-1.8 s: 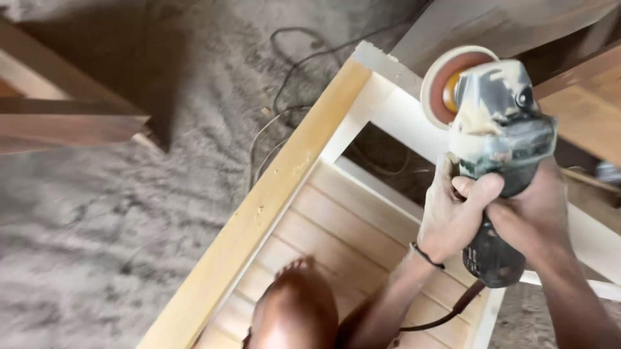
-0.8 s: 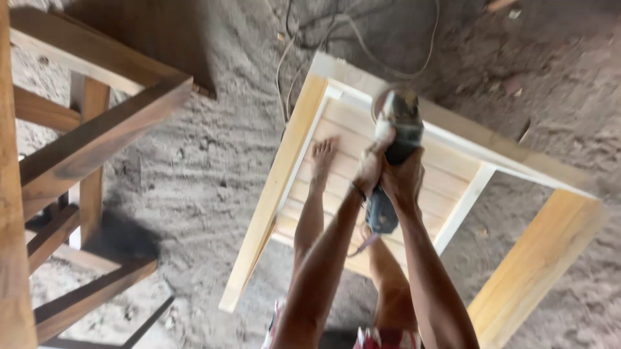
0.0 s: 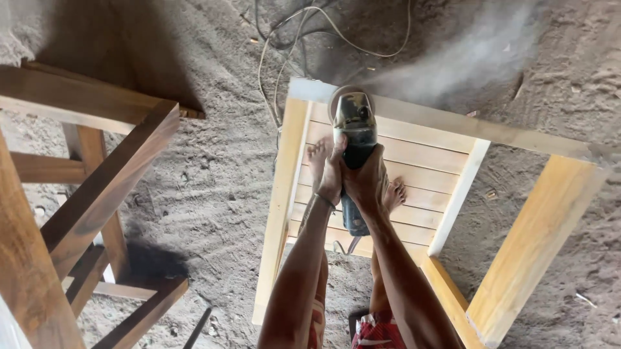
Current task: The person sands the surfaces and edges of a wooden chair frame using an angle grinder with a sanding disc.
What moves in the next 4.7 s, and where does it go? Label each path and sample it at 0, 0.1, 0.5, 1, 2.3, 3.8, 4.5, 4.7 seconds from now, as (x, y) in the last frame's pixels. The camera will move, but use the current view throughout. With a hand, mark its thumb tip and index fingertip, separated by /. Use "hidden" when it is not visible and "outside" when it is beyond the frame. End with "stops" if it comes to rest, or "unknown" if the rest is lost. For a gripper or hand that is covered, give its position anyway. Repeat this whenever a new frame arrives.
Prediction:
angle grinder with sanding disc: (356, 147) (371, 149) (467, 170) (450, 167) (329, 149) (499, 178) (573, 193) (572, 186)
left hand: (343, 138)/(341, 136) (358, 138)/(366, 143) (465, 158)/(460, 161) (445, 165)/(442, 162) (314, 143)/(322, 134) (499, 166)/(497, 173) (581, 180)/(559, 179) (583, 176)/(564, 177)
right hand: (336, 155)/(368, 150) (350, 155)/(381, 154) (446, 171)/(473, 172) (430, 173)/(456, 170) (312, 160)/(341, 149) (484, 178)/(505, 182) (563, 189)/(574, 197) (565, 185)/(580, 192)

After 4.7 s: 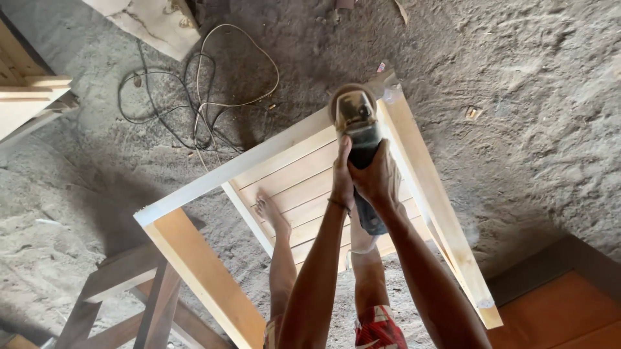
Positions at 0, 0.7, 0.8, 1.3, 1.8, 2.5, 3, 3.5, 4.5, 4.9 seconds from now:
angle grinder with sanding disc: (361, 147) (379, 143) (383, 146) (334, 165) (274, 196) (372, 153) (216, 230) (321, 174) (380, 183) (370, 152)
left hand: (346, 141)/(365, 135) (366, 132)/(379, 130) (369, 133)/(383, 131) (315, 162)/(335, 154) (262, 205)/(276, 184) (360, 152)/(369, 148) (204, 241)/(224, 213) (307, 171)/(325, 162) (378, 173)/(378, 169) (362, 134)/(370, 146)
right hand: (344, 157)/(376, 145) (360, 150)/(392, 144) (364, 148)/(396, 141) (317, 175)/(347, 163) (260, 214)/(288, 190) (348, 167)/(379, 144) (200, 249)/(223, 222) (301, 187)/(333, 170) (356, 178)/(381, 189) (352, 146)/(379, 156)

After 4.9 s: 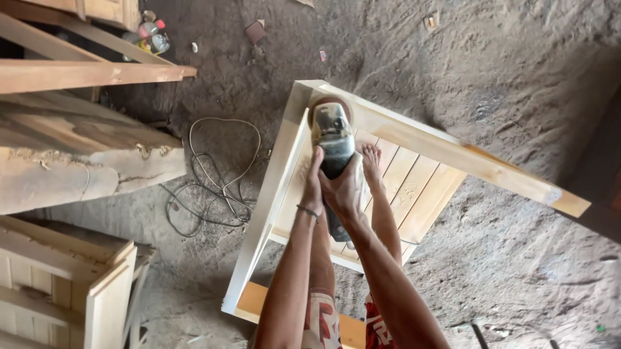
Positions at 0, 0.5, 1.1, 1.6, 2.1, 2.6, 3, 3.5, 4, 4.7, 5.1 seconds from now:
angle grinder with sanding disc: (335, 157) (434, 195) (529, 235) (523, 231) (389, 183) (362, 177) (446, 211) (530, 242) (530, 244) (532, 240) (520, 232)
left hand: (316, 150)/(337, 147) (426, 187)/(433, 187) (533, 230)/(504, 214) (529, 233)/(503, 219) (375, 176)/(379, 172) (343, 178)/(336, 167) (438, 208)/(437, 203) (531, 235)/(509, 220) (544, 245)/(516, 221) (533, 238)/(515, 230) (519, 228)/(498, 214)
right hand: (313, 166)/(344, 155) (412, 200)/(441, 202) (513, 235)/(539, 238) (501, 231)/(522, 235) (368, 190)/(397, 187) (343, 190)/(373, 180) (426, 219)/(456, 216) (512, 241)/(533, 247) (508, 246)/(526, 250) (522, 243)/(544, 243) (511, 232)/(532, 233)

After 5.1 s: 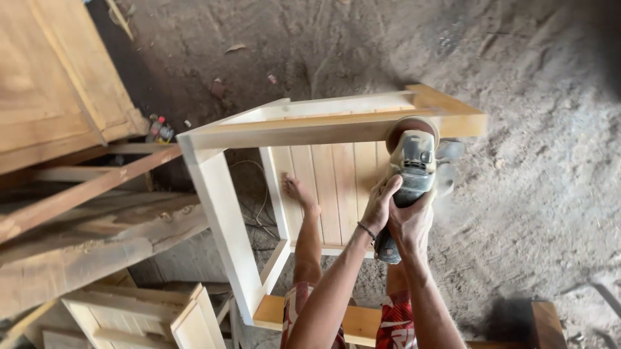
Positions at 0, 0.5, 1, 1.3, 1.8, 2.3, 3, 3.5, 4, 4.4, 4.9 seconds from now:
angle grinder with sanding disc: (411, 182) (289, 182) (264, 181) (265, 166) (234, 239) (257, 303) (263, 302) (265, 301) (269, 278) (261, 248) (242, 202)
left hand: (397, 180)/(403, 168) (274, 184)/(291, 173) (250, 182)/(274, 171) (243, 169)/(275, 159) (231, 255)/(240, 235) (255, 315)/(260, 300) (259, 320)/(269, 302) (260, 318)/(269, 299) (264, 291)/(271, 278) (256, 257)/(265, 245) (242, 203)/(248, 201)
right hand: (386, 188)/(427, 178) (267, 199)/(295, 183) (246, 199)/(270, 179) (252, 184)/(274, 154) (249, 258)/(236, 229) (277, 305)/(255, 292) (284, 300)/(266, 289) (285, 299)/(267, 288) (292, 278)/(272, 268) (281, 249)/(261, 238) (264, 217)/(244, 195)

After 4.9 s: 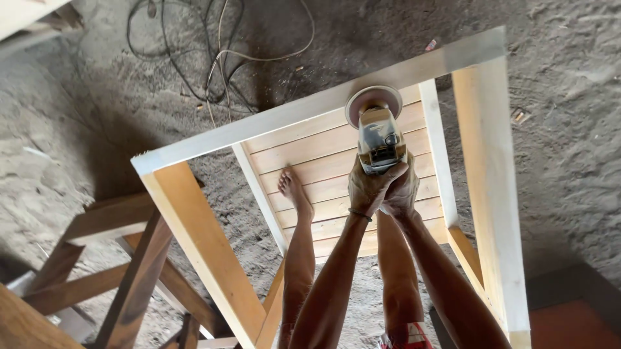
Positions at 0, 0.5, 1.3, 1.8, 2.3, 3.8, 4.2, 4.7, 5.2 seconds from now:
angle grinder with sanding disc: (380, 143) (425, 129) (364, 144) (311, 184) (448, 168) (367, 290) (343, 298) outside outside
left hand: (405, 165)/(380, 149) (463, 152)/(420, 135) (387, 166)/(358, 148) (333, 208)/(320, 185) (454, 209)/(441, 156) (241, 284)/(222, 292) (243, 292)/(230, 299) (249, 290)/(229, 294) (260, 323)/(232, 324)
right hand: (361, 176)/(394, 147) (406, 158)/(430, 145) (352, 170)/(381, 150) (306, 208)/(335, 189) (402, 187)/(451, 193) (361, 292)/(366, 271) (341, 309)/(343, 290) outside/(347, 348) outside

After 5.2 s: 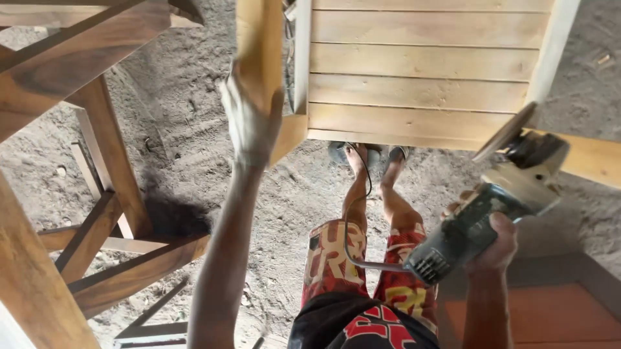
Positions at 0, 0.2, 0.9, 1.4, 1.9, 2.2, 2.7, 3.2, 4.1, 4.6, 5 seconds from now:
angle grinder with sanding disc: (492, 206) (494, 214) (527, 186) (322, 204) (306, 205) (311, 200) (308, 187) stops
left hand: (279, 92)/(237, 65) (369, 224)/(367, 203) (255, 305)/(248, 302) (333, 221)/(319, 196) (319, 219)/(298, 197) (320, 206)/(305, 198) (318, 195)/(301, 178) (316, 190)/(306, 184) (313, 195)/(301, 183) (313, 191)/(304, 190) (314, 195)/(305, 188)
right hand: (496, 215)/(479, 192) (499, 221)/(477, 197) (532, 188)/(511, 158) (323, 221)/(322, 195) (308, 224)/(299, 206) (307, 211)/(306, 200) (304, 200)/(301, 184) (305, 194)/(302, 184) (301, 196)/(298, 185) (303, 190)/(300, 185) (303, 196)/(300, 190)

